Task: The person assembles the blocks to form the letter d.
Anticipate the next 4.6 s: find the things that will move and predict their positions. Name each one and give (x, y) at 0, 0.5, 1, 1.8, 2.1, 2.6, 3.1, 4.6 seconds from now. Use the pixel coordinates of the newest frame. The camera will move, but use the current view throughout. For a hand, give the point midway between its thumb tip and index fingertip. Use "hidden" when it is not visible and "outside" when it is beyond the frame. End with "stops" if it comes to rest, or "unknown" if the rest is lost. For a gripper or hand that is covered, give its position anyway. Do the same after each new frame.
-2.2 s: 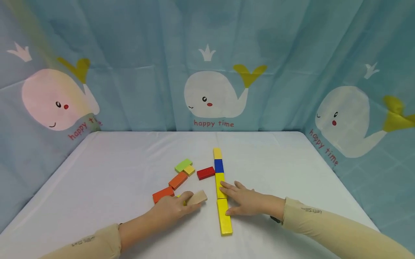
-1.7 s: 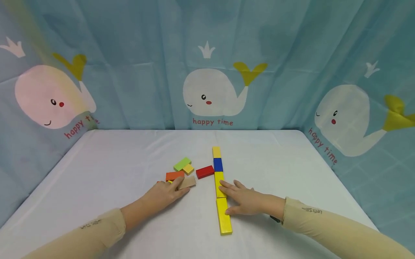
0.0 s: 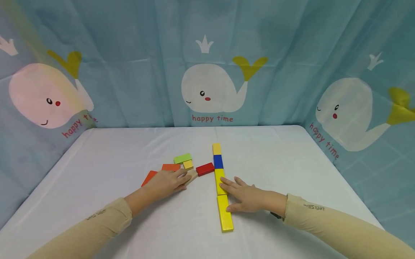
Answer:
left hand: (181, 184) (186, 184) (195, 182) (187, 182) (187, 182) (175, 179) (152, 186) (144, 188)

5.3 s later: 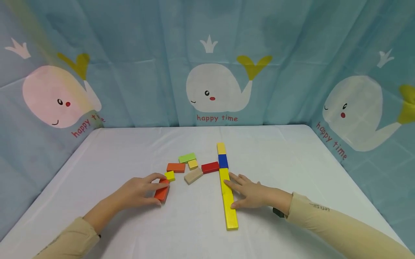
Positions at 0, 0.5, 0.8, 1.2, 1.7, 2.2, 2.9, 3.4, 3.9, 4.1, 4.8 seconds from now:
orange rectangular block: (162, 191) (179, 192) stops
orange rectangular block: (176, 168) (176, 168) (176, 168) (176, 168) (176, 168) (176, 168) (176, 168) (178, 167) (178, 168) (178, 169) (177, 189)
bright yellow square block: (169, 176) (169, 176) (169, 176) (169, 176) (169, 176) (169, 176) (169, 176) (165, 175) (163, 174) stops
left hand: (159, 196) (173, 198) (173, 197) (175, 197) (176, 197) (175, 197) (166, 173) (165, 172) (167, 171) (166, 171) (167, 196)

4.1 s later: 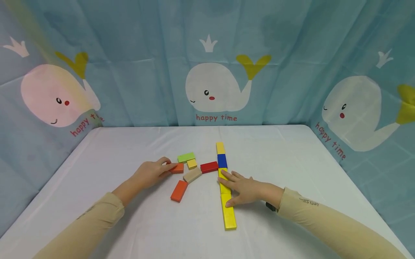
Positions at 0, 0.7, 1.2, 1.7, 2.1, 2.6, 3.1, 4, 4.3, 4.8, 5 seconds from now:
orange rectangular block: (176, 168) (175, 189) (179, 219) (182, 220) (179, 221) (175, 217) (175, 215) stops
left hand: (165, 171) (165, 196) (171, 229) (172, 225) (172, 231) (169, 228) (170, 228) (171, 225) stops

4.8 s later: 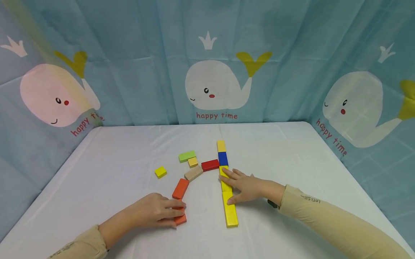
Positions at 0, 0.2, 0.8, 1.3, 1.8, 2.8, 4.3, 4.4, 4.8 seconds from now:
light green rectangular block: (187, 155) (187, 155) (187, 155) (187, 155) (187, 155) (188, 155) (195, 206) (197, 213) (200, 227)
left hand: (174, 223) (175, 223) (175, 223) (176, 223) (177, 179) (177, 161) (183, 213) (186, 220) (189, 235)

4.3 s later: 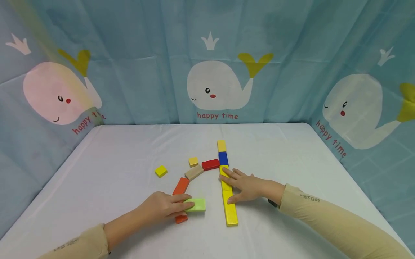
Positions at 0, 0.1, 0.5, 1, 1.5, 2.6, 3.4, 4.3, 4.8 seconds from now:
light green rectangular block: (195, 205) (197, 212) (201, 225) stops
pale yellow square block: (193, 162) (193, 162) (193, 162) (193, 162) (193, 162) (193, 162) (194, 163) (187, 169) (193, 188)
left hand: (184, 212) (187, 219) (189, 233) (188, 234) (187, 234) (183, 166) (185, 165) (178, 173) (186, 192)

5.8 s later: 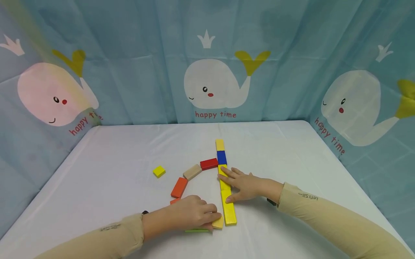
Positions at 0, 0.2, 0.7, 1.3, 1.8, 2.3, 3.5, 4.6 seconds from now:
orange rectangular block: (174, 201) (174, 201) (174, 201) (174, 201) (174, 201) (174, 201) (180, 212) (181, 212)
left hand: (211, 227) (211, 229) (213, 231) (203, 225) (199, 232) (204, 232) (178, 217) (170, 198)

